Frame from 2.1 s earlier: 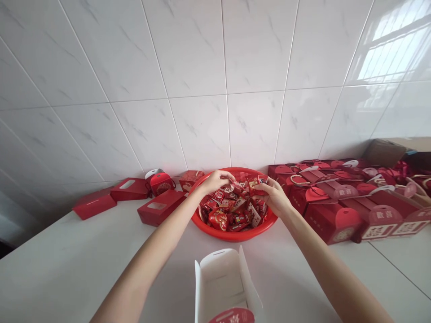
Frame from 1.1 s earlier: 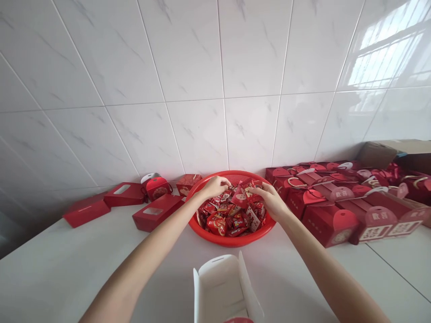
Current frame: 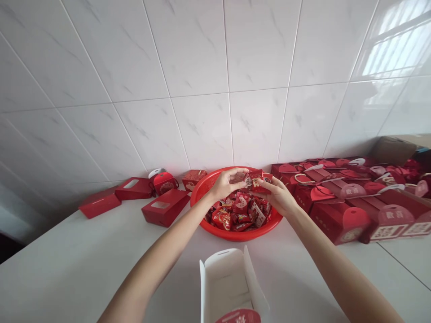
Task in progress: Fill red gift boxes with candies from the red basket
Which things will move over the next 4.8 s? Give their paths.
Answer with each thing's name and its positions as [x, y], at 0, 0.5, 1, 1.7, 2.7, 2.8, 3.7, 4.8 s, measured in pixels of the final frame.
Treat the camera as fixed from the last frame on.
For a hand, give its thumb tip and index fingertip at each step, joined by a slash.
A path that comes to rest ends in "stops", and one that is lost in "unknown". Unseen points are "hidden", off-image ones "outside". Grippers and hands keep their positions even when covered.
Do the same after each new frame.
handful of red wrapped candies: [253, 180] [257, 183] [258, 183] [257, 183] [253, 188] [254, 188] [267, 181] [273, 180]
left hand: [247, 183]/[248, 171] [229, 205]/[229, 195] [228, 208]/[226, 203] [237, 181]/[234, 187] [218, 200]/[230, 204] [224, 206]/[234, 208] [227, 194]/[228, 193] [228, 202]/[234, 197]
right hand: [257, 179]/[257, 178] [256, 180]/[257, 178] [257, 180]/[258, 179] [256, 179]/[258, 180] [255, 186]/[250, 176] [256, 187]/[251, 175] [270, 176]/[265, 172] [273, 176]/[265, 167]

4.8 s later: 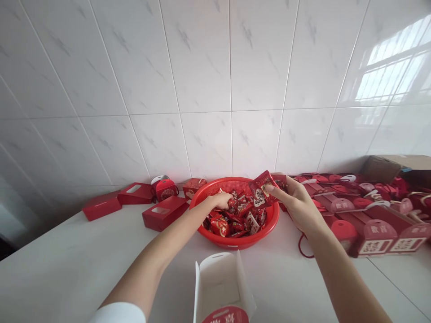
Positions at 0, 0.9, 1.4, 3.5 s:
red gable gift box with white interior: [222, 291] [223, 311] hidden [223, 294]
handful of red wrapped candies: [265, 189] [238, 222] [227, 246] [217, 295]
left hand: [226, 210]/[232, 206] [208, 271]/[207, 283] unknown
right hand: [265, 185]/[259, 177] [240, 218]/[235, 211] [224, 245]/[215, 231] [237, 313]/[233, 281]

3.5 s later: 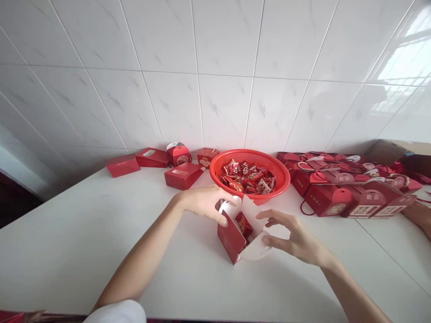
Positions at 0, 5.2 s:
tall red gift box with window: [123, 165] [236, 136]
left hand: [227, 226]/[236, 207] [233, 176]/[214, 145]
right hand: [260, 236]/[255, 219] [291, 197]/[281, 192]

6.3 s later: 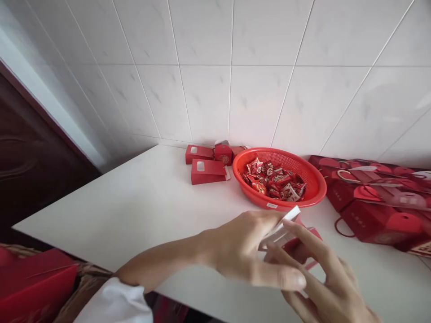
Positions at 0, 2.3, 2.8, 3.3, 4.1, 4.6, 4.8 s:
tall red gift box with window: [296, 247] [264, 230] stops
handful of red wrapped candies: hidden hidden [300, 164] [297, 166] [293, 170] [283, 170] [283, 171]
left hand: [307, 284]/[309, 241] [285, 158]/[280, 164] unknown
right hand: [288, 270]/[273, 250] [291, 159]/[292, 158] [296, 159]/[297, 162] [294, 161]/[292, 163] [290, 159]/[289, 166] [282, 172]/[281, 171] [287, 174]/[281, 172]

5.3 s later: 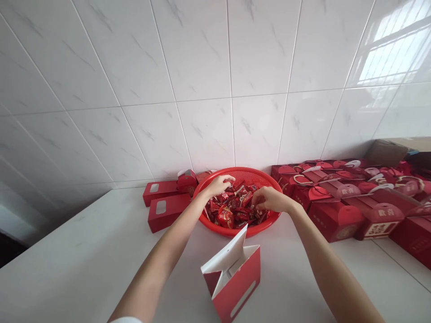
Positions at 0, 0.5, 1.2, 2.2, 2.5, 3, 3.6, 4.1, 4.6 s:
tall red gift box with window: [234, 278] [234, 278] [234, 278] [234, 278] [234, 278] [235, 280] [241, 269] stops
handful of red wrapped candies: [257, 203] [248, 190] [257, 183] [253, 185] [257, 182] [258, 181] [238, 223] [235, 217] [233, 220]
left hand: [228, 185]/[237, 181] [248, 198]/[252, 193] [255, 177]/[259, 171] [250, 186]/[252, 179] [247, 186]/[247, 184] [216, 258]/[207, 259] [227, 256]/[235, 235] [223, 258]/[231, 236] [224, 259]/[233, 232]
right hand: [261, 208]/[254, 210] [247, 188]/[250, 190] [256, 174]/[256, 174] [250, 180]/[252, 178] [254, 178]/[257, 176] [255, 176]/[260, 175] [233, 221]/[233, 200] [227, 226]/[231, 212] [227, 231]/[226, 226]

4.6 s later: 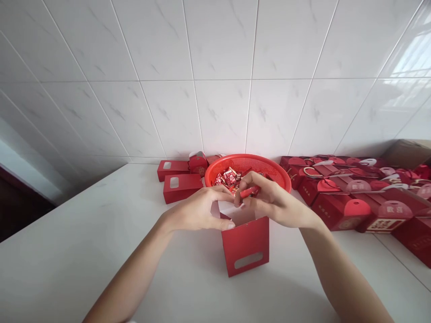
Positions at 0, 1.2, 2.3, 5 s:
tall red gift box with window: [245, 240] [243, 224] [246, 223] hidden
handful of red wrapped candies: [248, 193] [246, 248] [246, 242] hidden
left hand: [235, 226]/[243, 207] [222, 177]/[225, 168] [226, 186]/[228, 188] [195, 197]/[195, 171]
right hand: [242, 201]/[241, 197] [251, 181]/[251, 186] [256, 183]/[253, 186] [258, 230]/[254, 235]

